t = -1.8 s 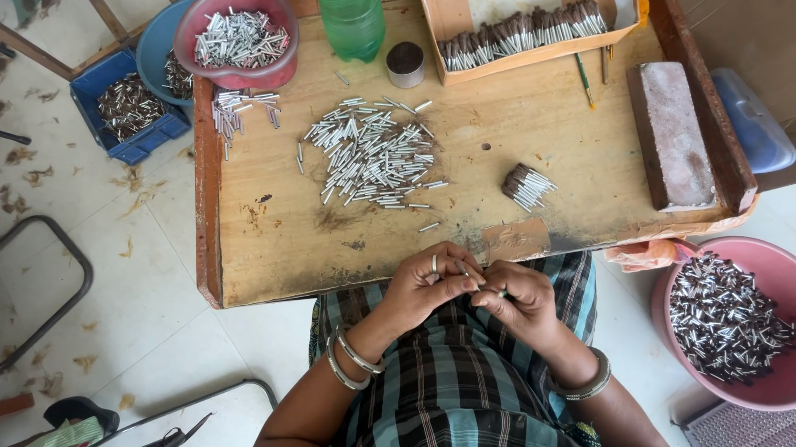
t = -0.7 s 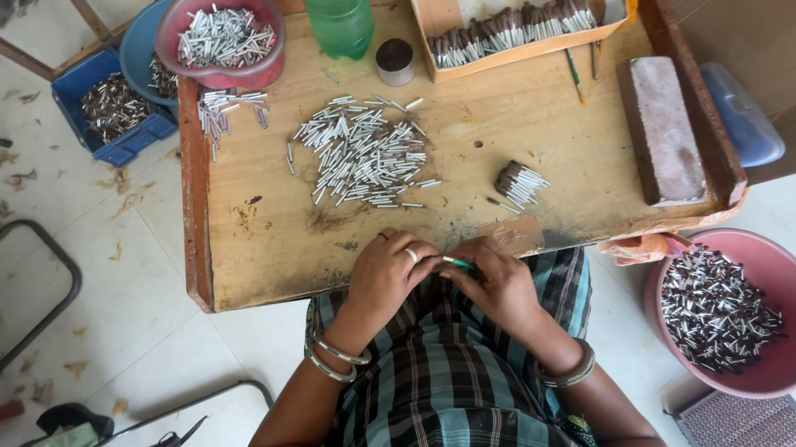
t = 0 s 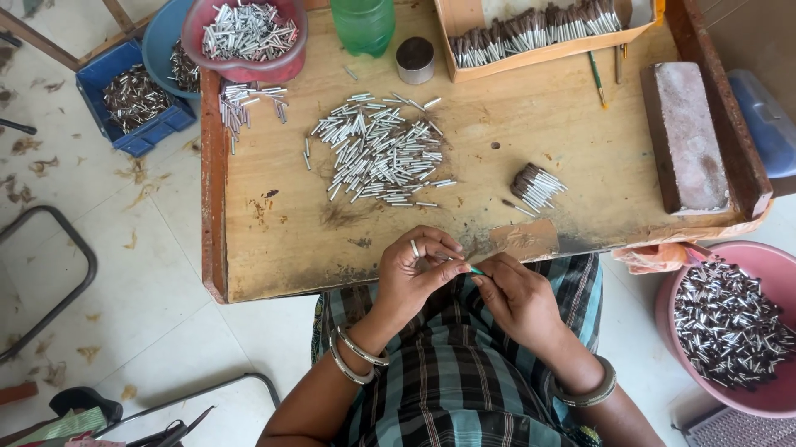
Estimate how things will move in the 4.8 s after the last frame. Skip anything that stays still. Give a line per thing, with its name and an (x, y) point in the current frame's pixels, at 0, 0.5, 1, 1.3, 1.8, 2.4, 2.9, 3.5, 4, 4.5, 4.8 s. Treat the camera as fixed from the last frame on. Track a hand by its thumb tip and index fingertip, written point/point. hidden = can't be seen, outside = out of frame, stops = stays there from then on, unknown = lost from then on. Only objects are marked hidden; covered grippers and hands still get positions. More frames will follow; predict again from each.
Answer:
green-handled thin tool: (476, 271) (490, 280) (487, 242) (470, 259) (470, 261) (497, 284) (507, 287) (503, 286) (529, 214) (499, 260) (503, 255)
silver brush ferrule with brown bristles: (448, 257) (471, 269) hidden hidden hidden hidden hidden hidden hidden hidden hidden
silver brush ferrule with brown bristles: (425, 204) (425, 204) (444, 218) (443, 228) (443, 245) (466, 265) (480, 273) (474, 279) (511, 207) hidden hidden
silver brush ferrule with brown bristles: hidden hidden hidden hidden hidden hidden hidden hidden (386, 206) (462, 251) (436, 250)
left hand: (463, 265)/(456, 260) (468, 267)/(472, 261) (442, 221)/(436, 214) (447, 250)/(440, 241) (447, 251)/(446, 248) (473, 281)/(466, 281) (474, 273)/(471, 272) (468, 271)/(469, 274) (393, 208)/(382, 206) (458, 255)/(460, 236) (444, 257)/(441, 239)
right hand: (478, 279)/(481, 268) (472, 290)/(477, 282) (480, 243)/(488, 221) (461, 267)/(463, 250) (472, 271)/(477, 260) (474, 295)/(479, 287) (480, 287)/(484, 287) (481, 290)/(484, 291) (519, 217)/(533, 211) (471, 260)/(470, 251) (479, 257)/(481, 242)

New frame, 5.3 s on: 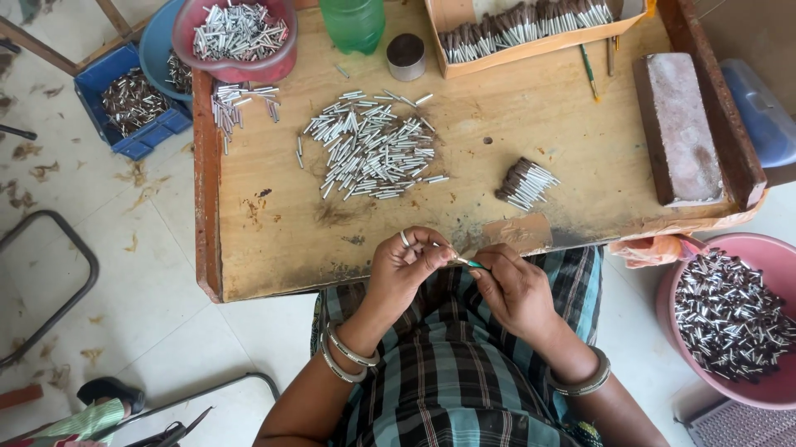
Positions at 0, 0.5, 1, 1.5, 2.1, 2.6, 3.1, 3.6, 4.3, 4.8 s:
green-handled thin tool: (474, 264) (473, 269) (492, 292) (534, 197) (480, 253) (474, 258) (493, 266) (493, 250) (477, 215) (475, 256)
silver brush ferrule with brown bristles: (445, 252) (449, 256) (460, 262) (511, 200) hidden hidden hidden hidden hidden hidden
silver brush ferrule with brown bristles: hidden hidden hidden (392, 194) (451, 245) (444, 243) (450, 258) (469, 240) (510, 201) (510, 201)
left hand: (444, 252)/(445, 245) (463, 268)/(453, 261) (455, 256)/(460, 262) (393, 199)/(384, 196) (456, 250)/(455, 242) (448, 246)/(448, 241) (458, 260)/(447, 259) (467, 244)/(469, 234) (448, 217)/(447, 211) (437, 240)/(431, 235)
right hand: (474, 271)/(479, 262) (473, 278)/(476, 267) (472, 301)/(477, 291) (528, 207)/(536, 199) (467, 258)/(468, 243) (475, 267)/(480, 258) (475, 281)/(476, 266) (481, 256)/(485, 249) (469, 219)/(473, 198) (466, 265)/(474, 251)

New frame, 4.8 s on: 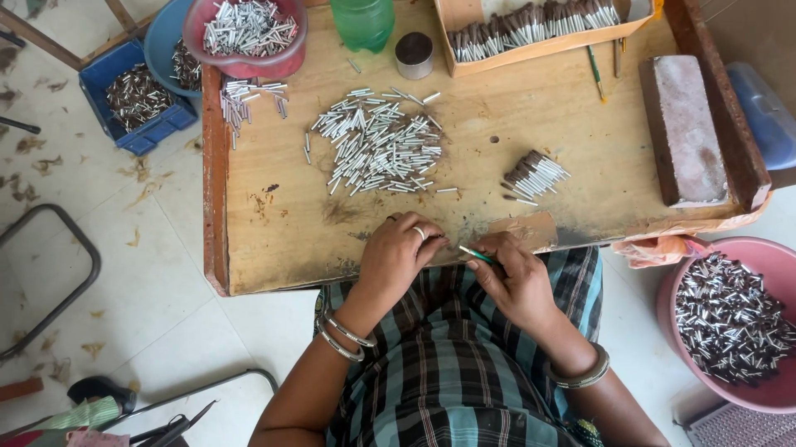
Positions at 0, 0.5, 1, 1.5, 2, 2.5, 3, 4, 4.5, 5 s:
green-handled thin tool: (480, 257) (475, 260) (480, 268) (474, 266) (469, 272) (476, 276) (493, 291) (529, 200) (492, 255) (477, 258)
silver brush ferrule with brown bristles: hidden (445, 243) (457, 252) (444, 251) (441, 257) (442, 261) (466, 272) (510, 199) hidden hidden
silver brush ferrule with brown bristles: (446, 190) (446, 190) (446, 190) (446, 190) (446, 190) (446, 190) (446, 190) (445, 197) (458, 237) (444, 240)
left hand: (443, 241)/(437, 236) (451, 248)/(452, 243) (461, 257)/(459, 253) (438, 250)/(429, 247) (444, 262)/(447, 258) (449, 266)/(446, 261) (460, 270)/(473, 271) (441, 201)/(431, 192) (454, 243)/(454, 234) (447, 244)/(448, 238)
right hand: (471, 266)/(479, 252) (476, 270)/(479, 259) (480, 274)/(481, 267) (475, 274)/(476, 266) (472, 280)/(473, 269) (477, 287)/(477, 277) (473, 306)/(477, 294) (517, 202)/(536, 194) (468, 253)/(467, 242) (476, 265)/(479, 253)

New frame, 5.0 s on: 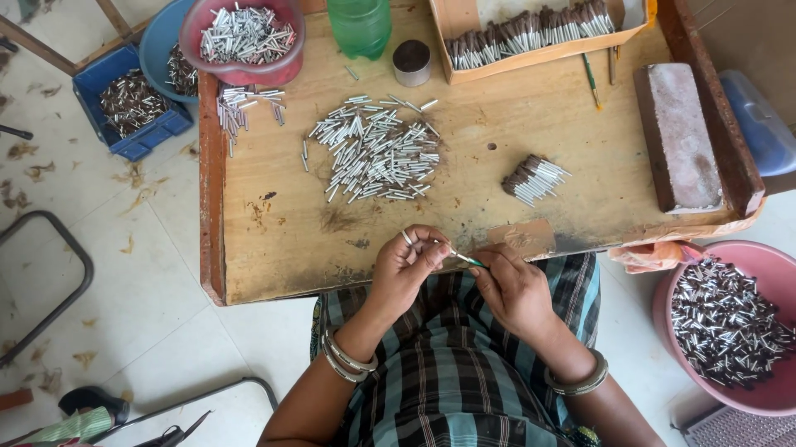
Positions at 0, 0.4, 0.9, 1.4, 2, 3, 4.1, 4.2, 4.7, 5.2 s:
green-handled thin tool: (475, 262) (473, 267) (487, 278) (516, 210) (470, 258) (503, 291) (460, 261) (466, 261) (464, 263) (472, 272)
silver brush ferrule with brown bristles: (442, 245) (447, 253) (462, 268) hidden hidden hidden hidden hidden hidden hidden
silver brush ferrule with brown bristles: hidden hidden hidden hidden (433, 246) (471, 271) hidden hidden hidden hidden
silver brush ferrule with brown bristles: hidden hidden hidden hidden hidden hidden hidden (424, 241) (437, 248) (440, 256)
left hand: (444, 248)/(445, 243) (454, 260)/(448, 256) (461, 265)/(462, 261) (400, 213)/(389, 214) (432, 246)/(423, 241) (470, 277)/(472, 281) (428, 251)/(422, 244) (433, 246)/(427, 241) (443, 253)/(441, 249) (447, 260)/(445, 260)
right hand: (474, 270)/(477, 257) (473, 275)/(477, 265) (472, 287)/(475, 281) (512, 215)/(516, 206) (466, 267)/(472, 251) (478, 297)/(484, 292) (453, 269)/(458, 251) (464, 269)/(468, 255) (469, 273)/(472, 263) (475, 283)/(473, 274)

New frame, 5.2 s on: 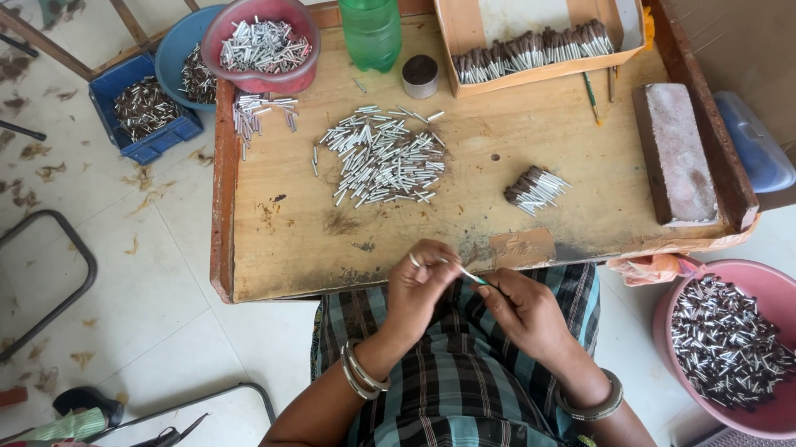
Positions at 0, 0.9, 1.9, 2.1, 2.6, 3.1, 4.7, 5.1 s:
green-handled thin tool: (480, 281) (514, 297) (539, 193) (543, 199) (446, 231) (466, 268) (478, 286) (537, 191)
silver brush ferrule with brown bristles: (450, 263) (477, 290) (528, 190) hidden hidden hidden hidden hidden
silver brush ferrule with brown bristles: hidden hidden hidden hidden (389, 220) (437, 262) (453, 277) (528, 190)
left hand: (456, 268)/(455, 267) (476, 301)/(481, 288) (419, 226)/(411, 221) (394, 228)/(396, 207) (386, 228)/(376, 224) (441, 267)/(442, 257) (457, 281)/(457, 270) (341, 346)/(333, 325)
right hand: (483, 292)/(481, 283) (490, 301)/(492, 305) (527, 201)/(549, 195) (526, 198)/(548, 191) (442, 238)/(450, 225) (455, 271)/(450, 261) (461, 293)/(466, 283) (528, 200)/(541, 186)

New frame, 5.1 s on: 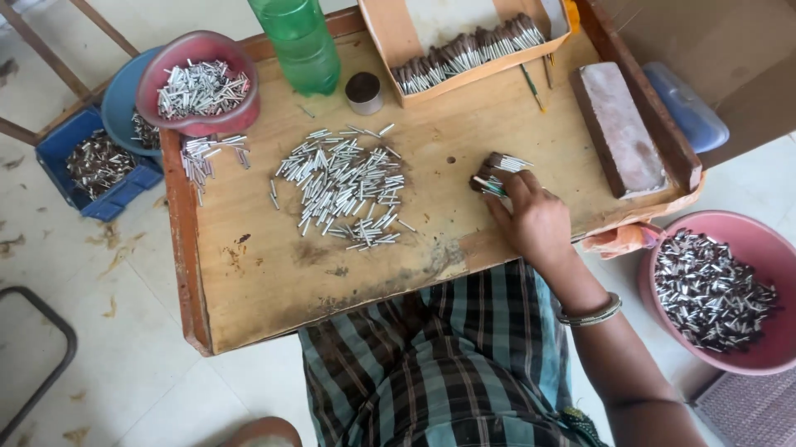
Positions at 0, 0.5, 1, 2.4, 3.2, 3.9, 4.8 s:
green-handled thin tool: (491, 187) (357, 220) (373, 210) (406, 239) (440, 284) (435, 286) (458, 311)
silver brush ferrule with brown bristles: hidden hidden hidden hidden hidden (403, 278) (428, 294)
right hand: (485, 197)/(495, 182) (378, 227)/(378, 222) (390, 210)/(392, 204) (392, 246)/(387, 236) (433, 290)/(436, 274) (438, 296)/(439, 283) (441, 323)/(443, 316)

